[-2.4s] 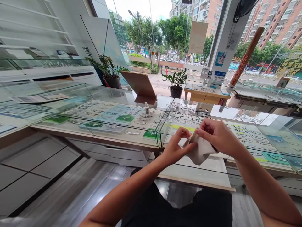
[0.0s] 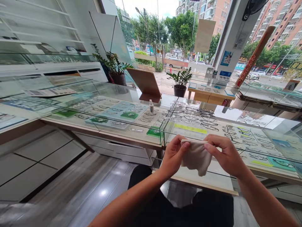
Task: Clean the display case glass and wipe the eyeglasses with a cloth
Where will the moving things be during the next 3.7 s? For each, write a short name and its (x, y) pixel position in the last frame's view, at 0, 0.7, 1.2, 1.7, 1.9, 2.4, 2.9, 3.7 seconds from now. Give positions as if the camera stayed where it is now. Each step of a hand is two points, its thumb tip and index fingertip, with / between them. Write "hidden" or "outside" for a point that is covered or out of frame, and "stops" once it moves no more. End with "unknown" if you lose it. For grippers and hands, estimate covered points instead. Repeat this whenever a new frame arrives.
beige cleaning cloth: (196, 156) (206, 163) (207, 164) (206, 163) (205, 161) (193, 146) (196, 140) (183, 133)
left hand: (190, 142)/(186, 147) (194, 151)/(191, 147) (195, 155)/(190, 153) (194, 156)/(187, 156) (193, 153)/(185, 154) (197, 133)/(184, 135) (193, 125)/(181, 128) (174, 126)/(173, 126)
right hand: (205, 143)/(214, 154) (207, 145)/(217, 154) (208, 146)/(217, 155) (209, 145)/(216, 155) (206, 143)/(215, 151) (202, 134)/(194, 135) (202, 128)/(200, 136) (192, 131)/(191, 132)

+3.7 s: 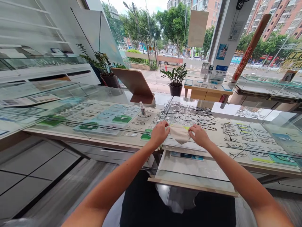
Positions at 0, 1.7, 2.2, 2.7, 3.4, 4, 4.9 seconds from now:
beige cleaning cloth: (179, 134) (182, 134) hidden hidden (195, 138) (197, 129) (208, 104)
black-rimmed eyeglasses: (226, 131) (226, 131) (230, 134) (236, 134) (225, 141) (226, 121) (251, 85)
left hand: (170, 128)/(169, 128) (185, 126)/(180, 128) unknown
right hand: (189, 131)/(188, 133) (220, 124)/(226, 130) (220, 129)/(223, 132) (222, 120)/(222, 124) (202, 120)/(199, 123) (203, 113)/(199, 115) (225, 88)/(219, 93)

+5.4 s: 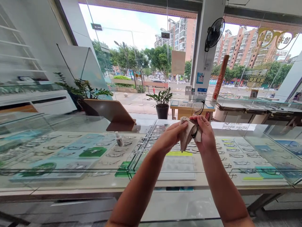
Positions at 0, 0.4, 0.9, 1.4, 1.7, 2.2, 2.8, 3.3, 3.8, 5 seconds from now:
beige cleaning cloth: (188, 131) (187, 132) (188, 134) (190, 134) (187, 141) (187, 141) (186, 139) (186, 137) (187, 136) (175, 129)
black-rimmed eyeglasses: (196, 121) (194, 122) (195, 121) (198, 122) (196, 125) (195, 126) (193, 127) (192, 126) (193, 124) (183, 134)
left hand: (191, 122)/(189, 125) (190, 120)/(188, 125) (200, 133)/(197, 128) (198, 137)/(196, 132) (191, 126)/(194, 130) (190, 128)/(193, 130) (193, 130)/(191, 135) (193, 126)/(195, 127) (193, 129)/(194, 129) (178, 121)/(178, 128)
right hand: (198, 115)/(194, 118) (197, 115)/(195, 118) (196, 118)/(193, 122) (198, 120)/(195, 123) (199, 123)/(193, 125) (197, 125)/(192, 127) (193, 121)/(193, 123) (194, 120)/(194, 123) (193, 121)/(192, 124) (181, 135)/(180, 134)

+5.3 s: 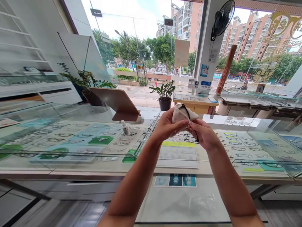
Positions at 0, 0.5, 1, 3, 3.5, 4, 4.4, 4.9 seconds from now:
beige cleaning cloth: (183, 115) (182, 118) (182, 117) (166, 115) (166, 113) (163, 112) (161, 117) (163, 116)
black-rimmed eyeglasses: (190, 122) (190, 122) (191, 122) (186, 107) (187, 106) (187, 103) (189, 106) (189, 107)
left hand: (188, 120)/(185, 115) (186, 119)/(184, 117) (187, 117)/(184, 116) (183, 112)/(170, 96) (184, 110)/(171, 96) (182, 107)/(166, 94) (183, 112)/(165, 97) (185, 114)/(168, 101)

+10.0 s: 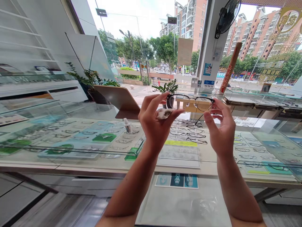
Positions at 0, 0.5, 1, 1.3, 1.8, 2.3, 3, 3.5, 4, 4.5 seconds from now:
beige cleaning cloth: (164, 113) (164, 112) (165, 113) (168, 115) (169, 116) (169, 115) (172, 117) (177, 136) (179, 157) (168, 139)
black-rimmed eyeglasses: (192, 102) (193, 101) (191, 102) (194, 103) (195, 105) (195, 105) (193, 103) (193, 123) (189, 136) (195, 142)
left hand: (183, 109)/(170, 93) (181, 109)/(171, 92) (184, 109)/(167, 89) (187, 112)/(169, 94) (188, 115)/(172, 95) (188, 114)/(172, 94) (182, 105)/(174, 93) (183, 119)/(188, 122) (187, 135)/(190, 144) (175, 130)/(170, 134)
right hand: (204, 111)/(212, 99) (204, 113)/(216, 97) (202, 116)/(217, 96) (215, 108)/(214, 98) (219, 106)/(216, 104) (218, 106)/(214, 104) (217, 105)/(209, 100) (192, 128)/(190, 116) (189, 143)/(187, 138) (199, 145)/(200, 142)

